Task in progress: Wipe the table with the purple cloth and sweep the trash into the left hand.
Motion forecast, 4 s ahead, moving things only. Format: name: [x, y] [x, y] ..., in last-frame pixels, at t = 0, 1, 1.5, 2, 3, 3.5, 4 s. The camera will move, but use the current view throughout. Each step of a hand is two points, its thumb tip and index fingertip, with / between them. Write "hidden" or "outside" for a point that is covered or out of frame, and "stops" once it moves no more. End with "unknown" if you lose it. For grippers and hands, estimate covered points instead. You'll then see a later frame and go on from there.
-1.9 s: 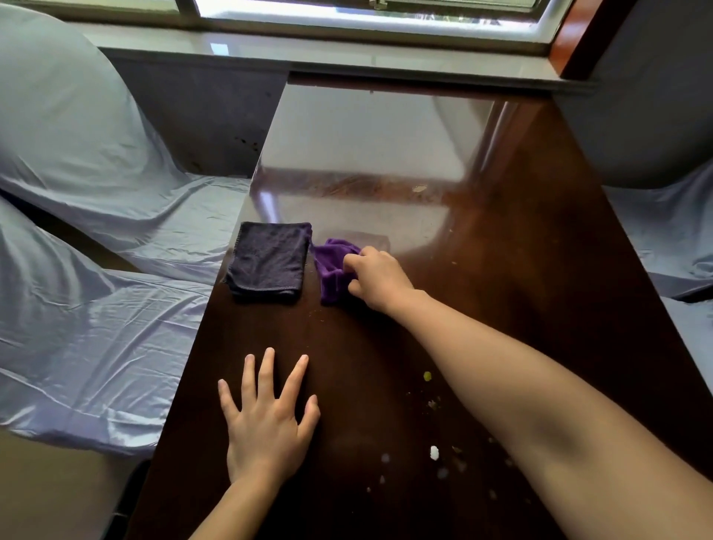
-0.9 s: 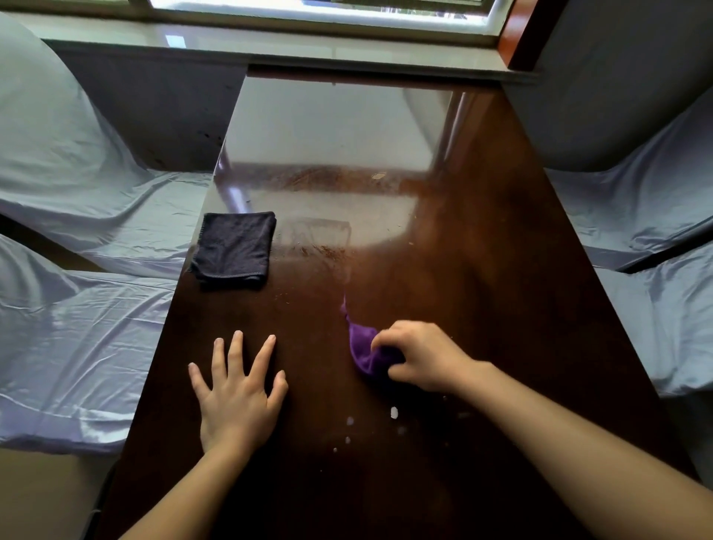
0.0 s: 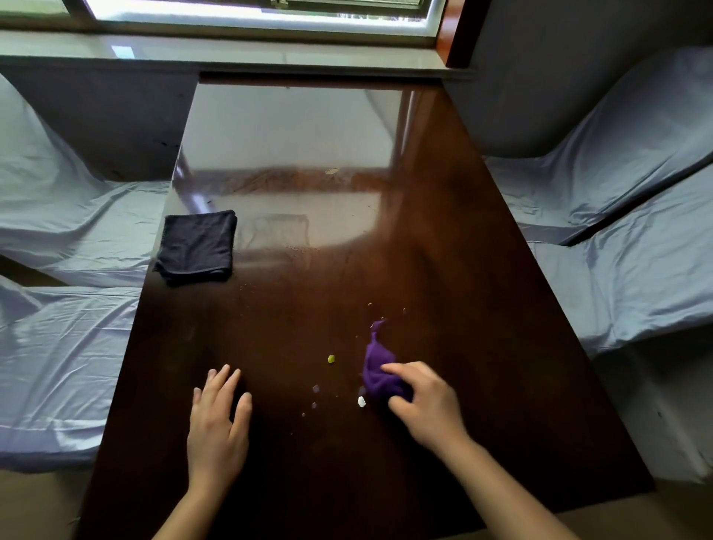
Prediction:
purple cloth: [383, 371] [330, 378] [295, 388] [382, 384] [285, 418] [249, 328] [177, 387]
small white, green and brown trash scraps: [352, 387] [315, 402] [281, 424] [246, 448] stops
left hand: [245, 396]/[238, 372] [239, 401]/[240, 380] [222, 408]/[233, 387] [155, 425]/[176, 401] [110, 441]/[124, 415] [105, 444]/[119, 416] [99, 439]/[102, 416]
right hand: [393, 401]/[382, 369] [336, 391]/[328, 365] [305, 405]/[292, 385] [390, 404]/[380, 383] [291, 451]/[286, 420] [259, 342]/[247, 327] [204, 391]/[182, 383]

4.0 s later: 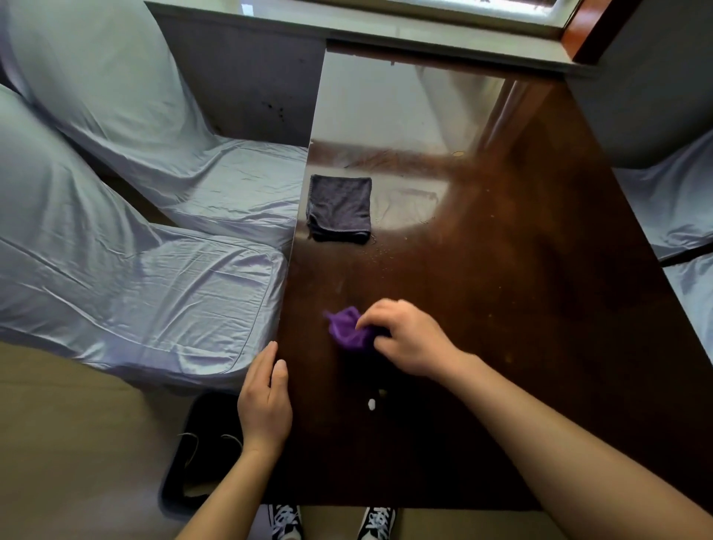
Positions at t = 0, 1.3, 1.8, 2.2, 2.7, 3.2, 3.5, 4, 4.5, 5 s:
purple cloth: [353, 331] [401, 394] [359, 402] [411, 416] [389, 397] [378, 395] [342, 394] [265, 407] [288, 404] [344, 383]
small white, green and brown trash scraps: [375, 400] [375, 400] [338, 411] [332, 401] [332, 401] [332, 401] [332, 401] [250, 416] [241, 423] [241, 422]
left hand: [278, 364]/[274, 345] [261, 373]/[276, 354] [259, 372]/[270, 353] [253, 376]/[266, 358] [250, 381]/[267, 362] [243, 383]/[269, 371] [244, 386]/[269, 373] [244, 392]/[269, 376] [232, 399]/[252, 380] [232, 401]/[252, 382]
right hand: [379, 338]/[356, 328] [424, 408]/[410, 384] [370, 418]/[359, 396] [424, 416]/[410, 396] [378, 424]/[387, 387] [381, 411]/[377, 381] [340, 424]/[335, 388] [275, 427]/[264, 395] [286, 434]/[279, 401] [344, 400]/[344, 372]

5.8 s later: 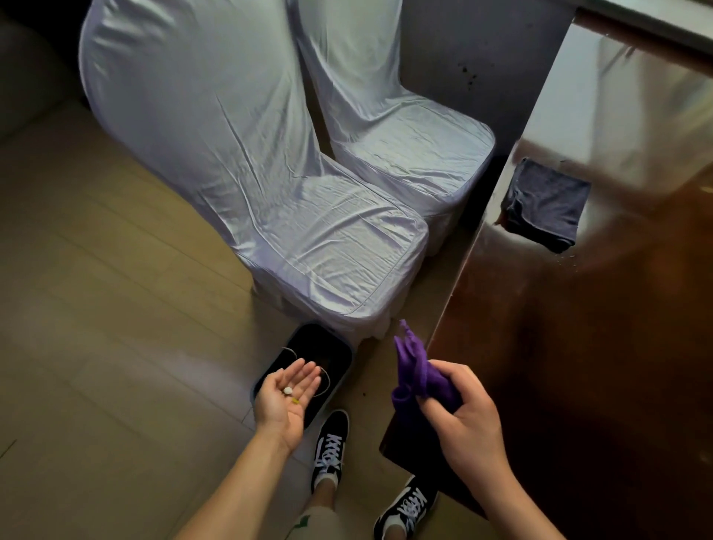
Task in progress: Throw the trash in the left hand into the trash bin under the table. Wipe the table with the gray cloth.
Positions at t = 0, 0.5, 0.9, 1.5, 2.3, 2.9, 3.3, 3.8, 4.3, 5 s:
purple cloth: [419, 380] [425, 372] [430, 373] [431, 375] [482, 383] [619, 393] [668, 301] [627, 238] [634, 245] [634, 245]
folded gray cloth: [545, 204] [545, 204] [545, 204] [545, 204] [545, 204] [545, 204] [545, 204] [545, 204] [545, 204] [555, 265]
small white, green and brown trash scraps: [291, 394] [282, 386] [297, 372] hidden hidden hidden hidden hidden hidden hidden
left hand: [286, 373]/[307, 364] [276, 365]/[296, 363] [277, 347]/[283, 358] [281, 373]/[279, 348] [344, 312]/[353, 307] [520, 309]/[526, 295] [553, 282]/[540, 251] [544, 267]/[528, 229] [538, 273]/[518, 242] [515, 251]/[510, 245]
right hand: [421, 401]/[418, 372] [422, 396]/[422, 366] [425, 399]/[426, 369] [425, 396]/[428, 368] [491, 380]/[493, 360] [679, 384]/[648, 366] [682, 291]/[681, 278] [643, 230]/[641, 215] [600, 215]/[619, 182] [542, 301]/[533, 270]

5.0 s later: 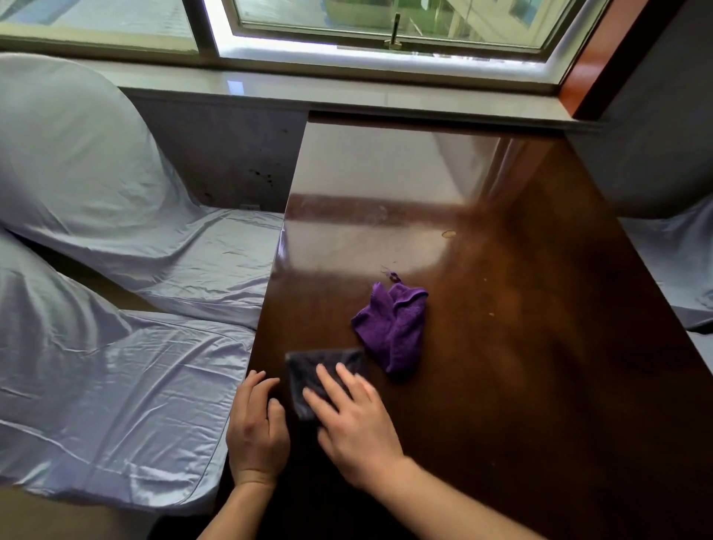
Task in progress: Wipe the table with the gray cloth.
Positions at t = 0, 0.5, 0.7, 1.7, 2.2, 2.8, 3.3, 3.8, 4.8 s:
folded gray cloth: [326, 383] [381, 454] [389, 519] outside outside outside [627, 428] [604, 464] [505, 451]
left hand: [269, 400]/[275, 383] [333, 412]/[331, 386] [368, 429]/[364, 397] [422, 445]/[407, 400] [427, 449]/[407, 402] [420, 446]/[405, 402] [422, 447]/[404, 400] [422, 448]/[404, 401] [417, 445]/[403, 402]
right hand: [323, 434]/[310, 397] [342, 510]/[348, 444] outside/[368, 519] outside outside outside [574, 427]/[580, 398] [558, 482]/[566, 440] [465, 490]/[461, 438]

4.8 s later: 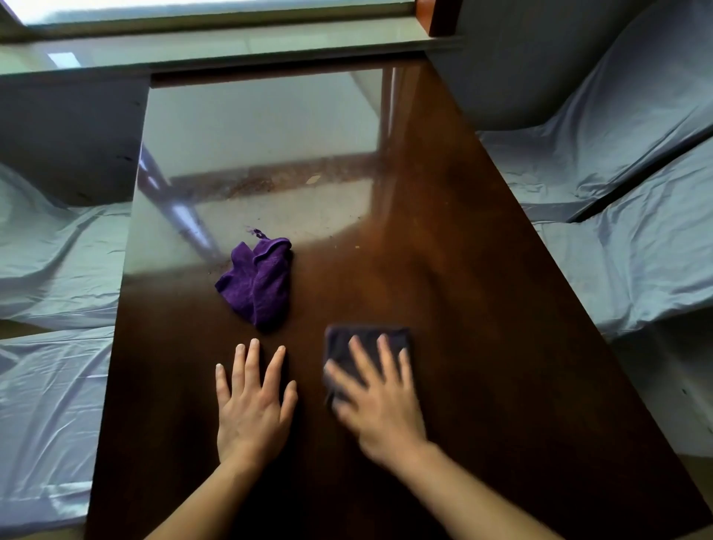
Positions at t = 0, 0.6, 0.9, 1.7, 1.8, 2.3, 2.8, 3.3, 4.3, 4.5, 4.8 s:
purple cloth: [257, 281] [257, 281] [257, 281] [257, 281] [257, 281] [257, 281] [257, 281] [257, 281] [257, 281] [269, 276] [285, 271]
folded gray cloth: [368, 366] [361, 284] [338, 333] [350, 283] [381, 244] [384, 327] [440, 223] [328, 212] [186, 283] [226, 244] [237, 213]
left hand: [290, 384]/[277, 350] [288, 388]/[277, 354] [289, 388]/[278, 354] [290, 391]/[279, 355] [290, 392]/[279, 354] [291, 389]/[280, 354] [289, 389]/[277, 354] [292, 393]/[281, 353] [152, 331]/[146, 308] [151, 332]/[147, 312] [160, 332]/[158, 316]
right hand: [336, 409]/[330, 366] [324, 313]/[333, 275] [323, 362]/[314, 321] [337, 308]/[334, 275] [354, 266]/[358, 237] [376, 365]/[374, 327] [406, 229]/[419, 210] [308, 233]/[309, 208] [155, 311]/[165, 273] [191, 263]/[220, 232] [196, 222]/[220, 203]

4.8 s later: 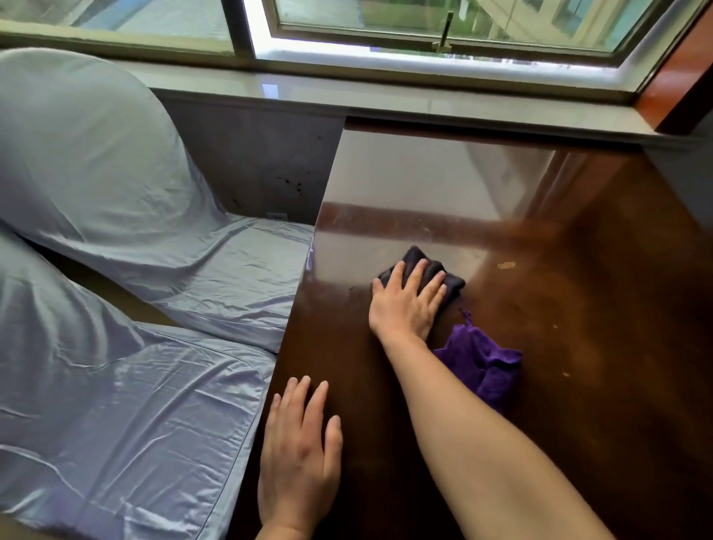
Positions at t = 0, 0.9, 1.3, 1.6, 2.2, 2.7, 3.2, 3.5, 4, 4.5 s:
folded gray cloth: [419, 282] [357, 312] [365, 390] [324, 470] outside outside outside outside outside [418, 536]
left hand: [330, 418]/[322, 388] [319, 418]/[310, 386] [309, 422]/[308, 389] [284, 507]/[286, 455] outside outside outside outside outside outside/[339, 494]
right hand: [375, 280]/[400, 264] [331, 345]/[330, 314] [343, 426]/[345, 374] outside/[290, 473] outside/[583, 531] outside outside outside outside outside/[395, 532]

